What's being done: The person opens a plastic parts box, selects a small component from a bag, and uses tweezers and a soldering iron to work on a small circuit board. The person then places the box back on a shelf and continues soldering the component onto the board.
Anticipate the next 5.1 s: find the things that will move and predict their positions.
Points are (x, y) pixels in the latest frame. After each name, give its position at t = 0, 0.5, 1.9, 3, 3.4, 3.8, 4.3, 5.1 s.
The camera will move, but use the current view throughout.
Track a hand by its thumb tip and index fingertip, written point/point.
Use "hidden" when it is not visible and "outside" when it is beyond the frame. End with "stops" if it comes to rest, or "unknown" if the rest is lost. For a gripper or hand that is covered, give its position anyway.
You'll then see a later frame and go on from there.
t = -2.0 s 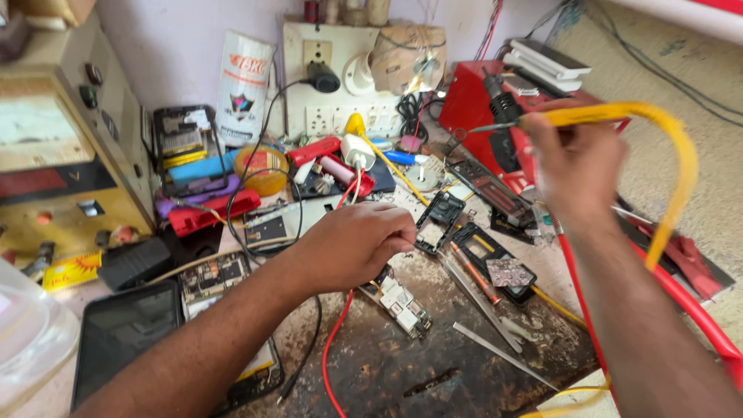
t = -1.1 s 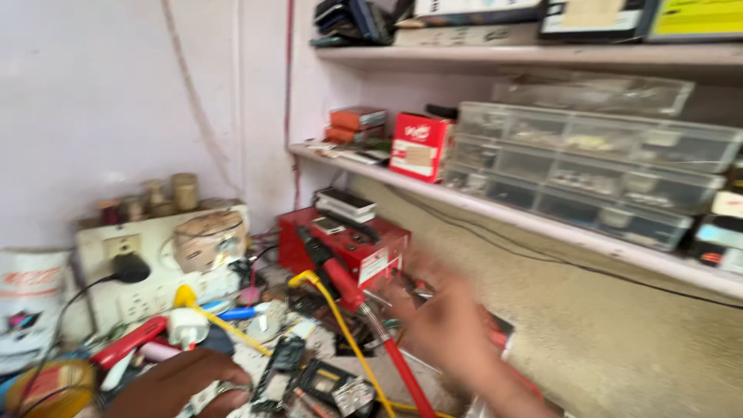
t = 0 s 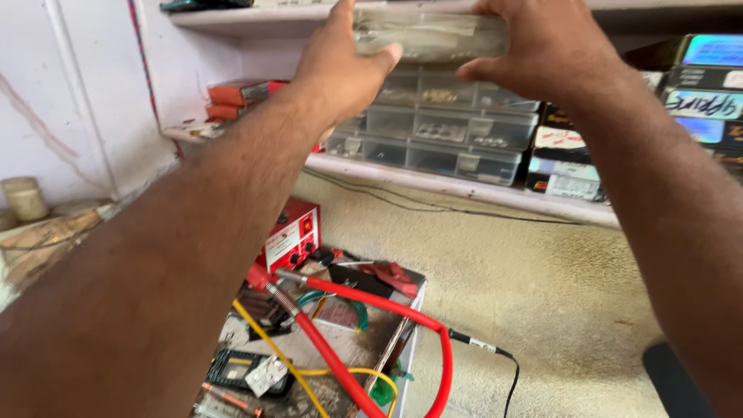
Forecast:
translucent hinged parts box: (430, 37) (286, 130) outside outside outside stops
left hand: (397, 52)/outside (152, 140)/(167, 147) outside outside outside outside outside outside
right hand: (463, 77)/(484, 20) (350, 153)/(361, 110) outside (206, 377)/(206, 364) (220, 409)/(213, 389) (251, 412)/(243, 394) outside outside

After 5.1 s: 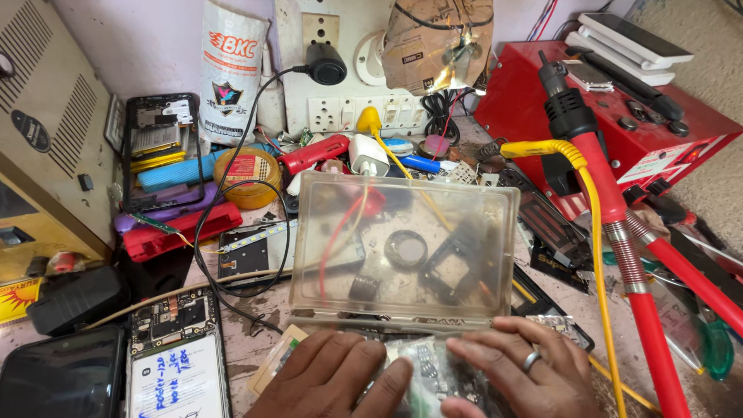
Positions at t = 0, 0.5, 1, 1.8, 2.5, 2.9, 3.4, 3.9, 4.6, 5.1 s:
bunch of small plastic parts bags: (418, 377) (422, 381) (433, 381) (440, 387) (439, 390) (434, 391) (431, 398) (448, 399) (416, 403) (431, 406)
left hand: (383, 404)/(400, 360) (386, 407)/(390, 376) (390, 408)/(394, 386) (384, 409)/(397, 397) (382, 409)/(392, 393) (381, 411)/(390, 394) (382, 407)/(395, 381) (444, 417)/(432, 371) outside/(409, 295) outside/(395, 385)
right hand: (452, 398)/(463, 351) (463, 377)/(464, 351) (503, 384)/(492, 353) (513, 376)/(508, 354) (510, 413)/(501, 380) (522, 386)/(518, 360) (542, 398)/(533, 372) outside/(471, 389) outside/(441, 395) outside/(472, 385)

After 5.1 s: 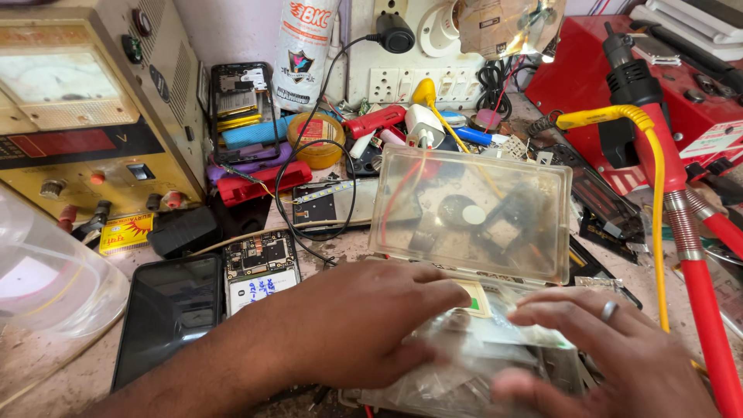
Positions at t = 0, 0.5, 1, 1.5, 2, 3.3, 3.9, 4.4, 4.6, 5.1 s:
bunch of small plastic parts bags: (488, 325) (490, 306) (491, 281) (497, 289) (502, 289) (508, 286) (512, 318) (516, 322) (518, 324) (515, 328)
left hand: (427, 360)/(457, 305) (447, 341)/(479, 288) (469, 329)/(475, 259) (438, 298)/(468, 270) (442, 353)/(469, 274) (447, 309)/(450, 292) (443, 345)/(464, 310) (447, 337)/(472, 305) (443, 342)/(470, 307) (441, 349)/(467, 310)
right hand: (505, 379)/(520, 319) (506, 332)/(521, 308) (499, 312)/(514, 296) (475, 381)/(472, 348) (483, 357)/(494, 333) outside/(513, 404) outside/(543, 372) (589, 404)/(584, 375) outside/(587, 399) outside/(592, 395)

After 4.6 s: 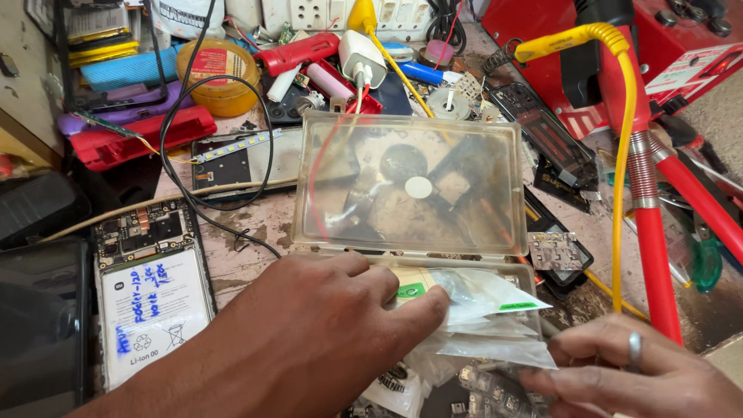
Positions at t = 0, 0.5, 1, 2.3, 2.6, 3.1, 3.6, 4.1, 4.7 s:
bunch of small plastic parts bags: (476, 313) (472, 316) (472, 313) (470, 315) (468, 315) (471, 315) (463, 309) stops
long strip of metal connectors: hidden hidden hidden (545, 346) (563, 327) (596, 326) (679, 329) (599, 337) hidden
left hand: (386, 340)/(419, 294) (385, 346)/(416, 295) (382, 345)/(405, 299) (373, 343)/(395, 311) (370, 342)/(393, 311) (367, 341)/(402, 303) (352, 337)/(371, 317) (371, 342)/(376, 314) (368, 327)/(360, 317)
right hand: (572, 408)/(543, 374) (570, 396)/(548, 368) (577, 366)/(563, 349) (568, 374)/(567, 334) (609, 356)/(610, 328) (660, 353)/(670, 335) (709, 393)/(719, 401) (618, 374)/(633, 397) (560, 386)/(572, 369)

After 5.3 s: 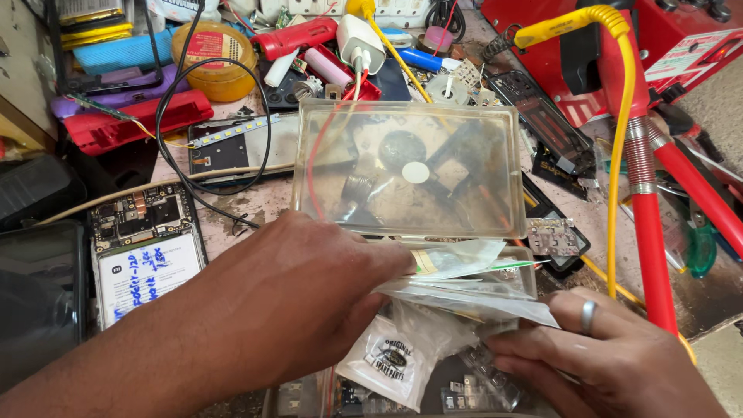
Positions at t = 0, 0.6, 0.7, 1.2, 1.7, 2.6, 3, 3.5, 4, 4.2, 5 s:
short clear pack of connectors: (493, 372) hidden hidden hidden (467, 366) (486, 360) (514, 356) (516, 342) hidden hidden hidden
left hand: (376, 304)/(366, 292) (375, 302)/(367, 293) (378, 302)/(367, 293) (378, 301)/(370, 292) (376, 305)/(371, 291) (374, 307)/(369, 293) (374, 308)/(374, 292) (375, 306)/(372, 293) (391, 329)/(384, 295) (403, 370)/(384, 292) (374, 313)/(374, 301)
right hand: (511, 371)/(505, 343) (540, 380)/(515, 353) (528, 392)/(510, 361) (500, 392)/(490, 364) (495, 401)/(477, 363) (516, 370)/(510, 346) (560, 362)/(547, 331) (530, 371)/(537, 345) (450, 352)/(468, 339) (442, 325)/(474, 326) (401, 361)/(400, 330)

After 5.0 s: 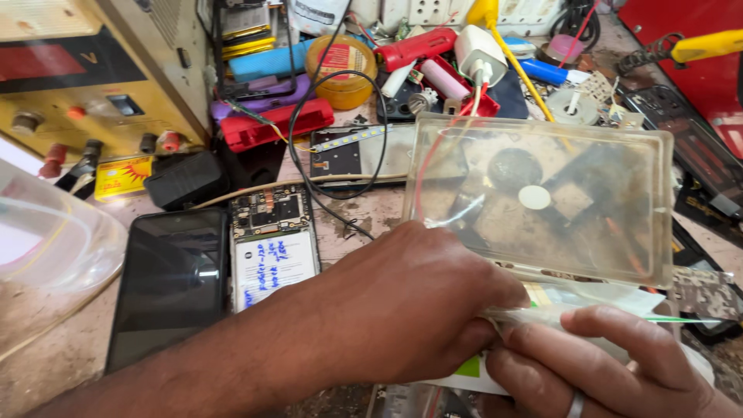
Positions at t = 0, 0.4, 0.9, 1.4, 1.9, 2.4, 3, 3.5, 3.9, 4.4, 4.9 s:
bunch of small plastic parts bags: (580, 319) (572, 318) (583, 321) (586, 323) (575, 322) (571, 321) (571, 316) (575, 313) (569, 312) (547, 305) (529, 302)
tiny metal component: hidden hidden hidden hidden hidden hidden hidden hidden hidden (550, 343) (571, 319)
left hand: (482, 337)/(483, 325) (473, 334)/(499, 319) (471, 340)/(505, 317) (481, 332)/(498, 320) (485, 326)/(503, 296) (493, 339)/(499, 296) (491, 334)/(494, 290) (493, 339)/(493, 288) (488, 331)/(489, 284) (478, 339)/(476, 298) (477, 342)/(474, 298)
right hand: (500, 393)/(506, 361) (501, 376)/(468, 382) (507, 396)/(464, 391) (509, 413)/(473, 403) outside/(416, 396) (436, 405)/(420, 371) (436, 406)/(437, 375) (450, 404)/(454, 395) (479, 385)/(472, 373) (576, 356)/(541, 320) (600, 337)/(559, 309)

